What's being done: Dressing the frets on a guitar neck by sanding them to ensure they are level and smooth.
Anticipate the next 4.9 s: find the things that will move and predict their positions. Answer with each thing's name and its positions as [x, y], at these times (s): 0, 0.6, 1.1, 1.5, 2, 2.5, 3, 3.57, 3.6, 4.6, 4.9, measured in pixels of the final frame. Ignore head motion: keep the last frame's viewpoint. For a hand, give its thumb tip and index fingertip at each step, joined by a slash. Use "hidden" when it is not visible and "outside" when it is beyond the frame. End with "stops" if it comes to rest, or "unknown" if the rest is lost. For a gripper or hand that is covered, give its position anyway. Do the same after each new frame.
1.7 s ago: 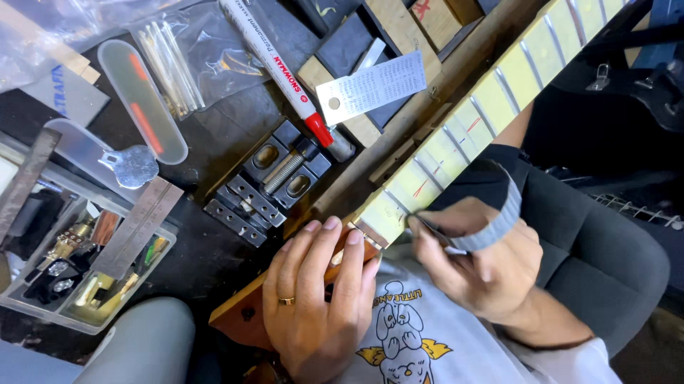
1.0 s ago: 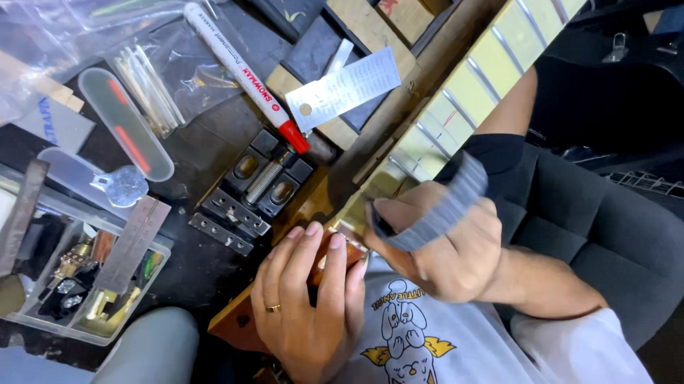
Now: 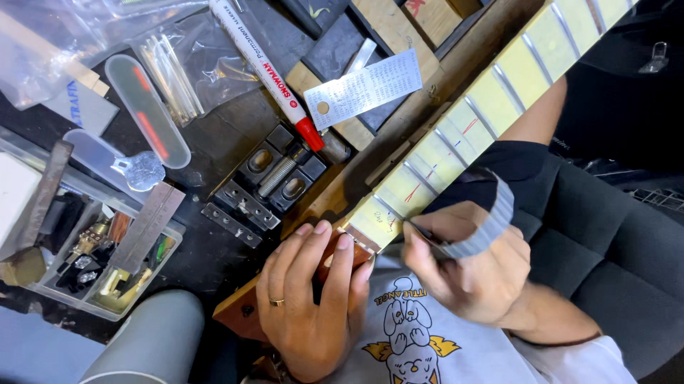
grey sandpaper strip: [489, 229] [485, 224] [480, 219] [494, 229] [395, 159] [490, 227] [475, 239] [477, 239] [478, 235] [494, 219] [496, 215]
right hand: [406, 225]/[419, 221] [401, 228]/[418, 229] [390, 219]/[412, 217] [408, 229]/[420, 222] [392, 221]/[401, 211] [399, 227]/[418, 221] [386, 239]/[404, 230] [388, 234]/[403, 231] [394, 240]/[411, 235] [418, 224]/[436, 224] [424, 229]/[427, 225]

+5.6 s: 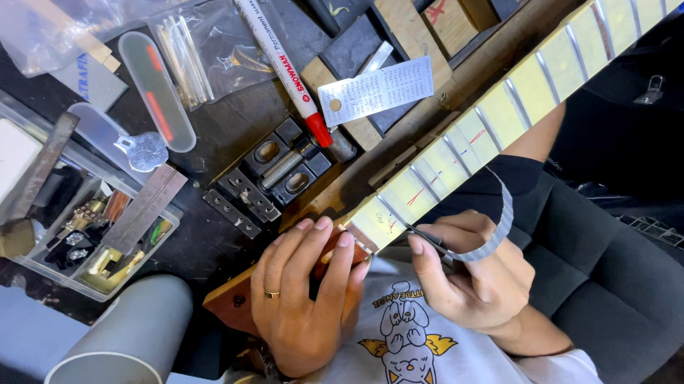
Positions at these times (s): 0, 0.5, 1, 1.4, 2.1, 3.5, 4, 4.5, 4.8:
grey sandpaper strip: [495, 239] [489, 238] [476, 219] [506, 237] [461, 229] [491, 240] [470, 227] [444, 207] [447, 229]
right hand: [414, 234]/[423, 229] [408, 233]/[423, 226] [394, 217]/[407, 217] [419, 230]/[431, 226] [375, 220]/[391, 216] [409, 248]/[421, 238] [402, 213]/[414, 224] [372, 191]/[392, 206] [370, 211]/[391, 213]

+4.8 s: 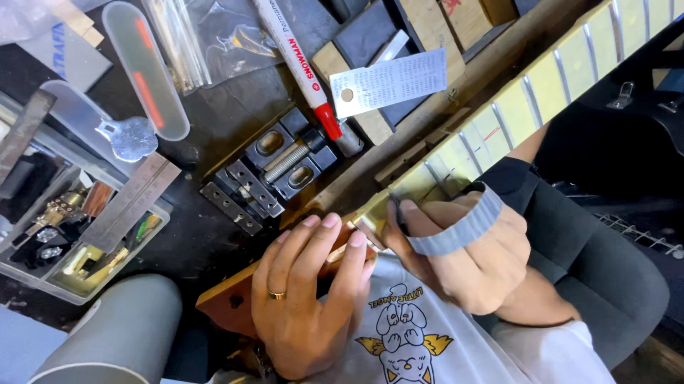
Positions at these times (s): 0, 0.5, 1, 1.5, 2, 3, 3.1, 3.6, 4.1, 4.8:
grey sandpaper strip: [466, 228] [490, 275] [466, 238] [496, 278] [486, 242] [472, 217] [486, 234] [485, 235] [467, 208] [505, 241]
right hand: [384, 208]/[408, 211] [407, 233]/[424, 240] [379, 211]/[397, 210] [414, 241]/[430, 244] [397, 223]/[419, 223] [394, 202]/[413, 211] [400, 207]/[417, 211] [404, 211]/[426, 218] [390, 200]/[414, 208] [426, 233]/[438, 229]

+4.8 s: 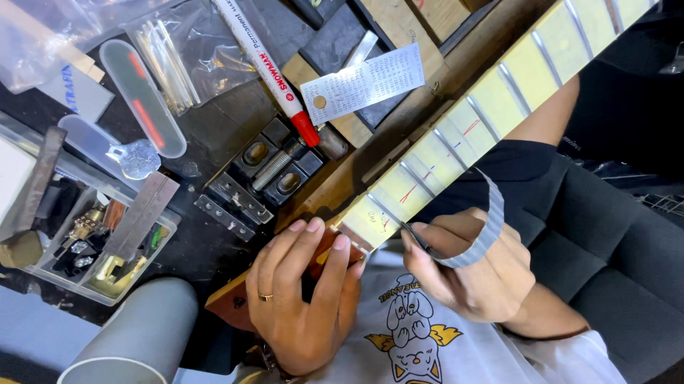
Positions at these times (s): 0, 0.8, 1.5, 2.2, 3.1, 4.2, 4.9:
grey sandpaper strip: [484, 239] [476, 222] [458, 227] [511, 231] [529, 240] [474, 228] [455, 215]
left hand: [358, 266]/[342, 240] [357, 268]/[344, 242] [355, 263]/[343, 242] [358, 268]/[336, 236] [407, 252]/[374, 235] [345, 259]/[354, 240] [344, 251]/[353, 236]
right hand: [403, 234]/[416, 228] [395, 230]/[408, 223] [385, 232]/[392, 222] [455, 236]/[461, 239] [480, 246]/[487, 251] [409, 229]/[409, 232] [389, 222]/[407, 216]

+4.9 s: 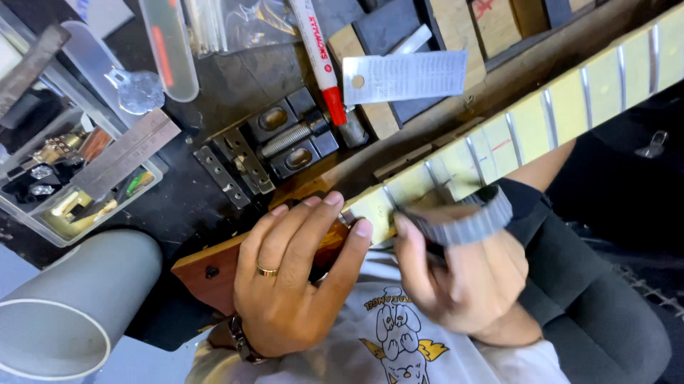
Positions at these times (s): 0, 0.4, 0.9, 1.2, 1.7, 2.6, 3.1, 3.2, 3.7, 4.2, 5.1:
grey sandpaper strip: [472, 226] [455, 202] [472, 224] [485, 243] [505, 265] [498, 267] [491, 246] [498, 267] [486, 243] [471, 226] outside
left hand: [354, 238]/[367, 224] [355, 235]/[363, 224] [361, 238]/[359, 224] [352, 242]/[359, 223] [350, 232]/[355, 221] [343, 240]/[349, 222] [348, 235]/[350, 222] [350, 237]/[353, 222] [344, 236]/[350, 221] [345, 231]/[350, 221] [354, 236]/[350, 232]
right hand: [403, 219]/[421, 218] [391, 195]/[401, 195] [397, 219]/[410, 211] [405, 231]/[413, 225] [413, 242]/[424, 232] [395, 233]/[412, 233] [394, 209]/[414, 218] [400, 230]/[421, 234] [390, 202]/[410, 217] [386, 190]/[410, 225] [575, 180]/[599, 231]

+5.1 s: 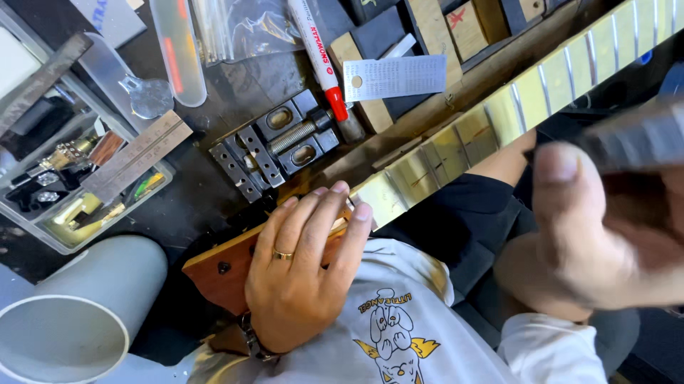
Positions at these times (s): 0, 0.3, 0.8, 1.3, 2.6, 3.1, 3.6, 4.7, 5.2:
grey sandpaper strip: [631, 141] [426, 17] hidden hidden hidden outside stops
left hand: [363, 216]/[363, 207] [371, 240]/[365, 209] [373, 235]/[362, 213] [374, 231]/[360, 204] [392, 222]/[353, 192] [367, 208]/[333, 180] [371, 204]/[336, 177] [339, 207]/[297, 159] [365, 209]/[315, 158]
right hand: [549, 142]/[571, 184] [440, 69]/[487, 78] outside [547, 148]/[547, 139] [465, 149]/[457, 147] [447, 151]/[440, 148] [456, 150]/[446, 148] [455, 141]/[450, 139] [460, 141]/[453, 139]

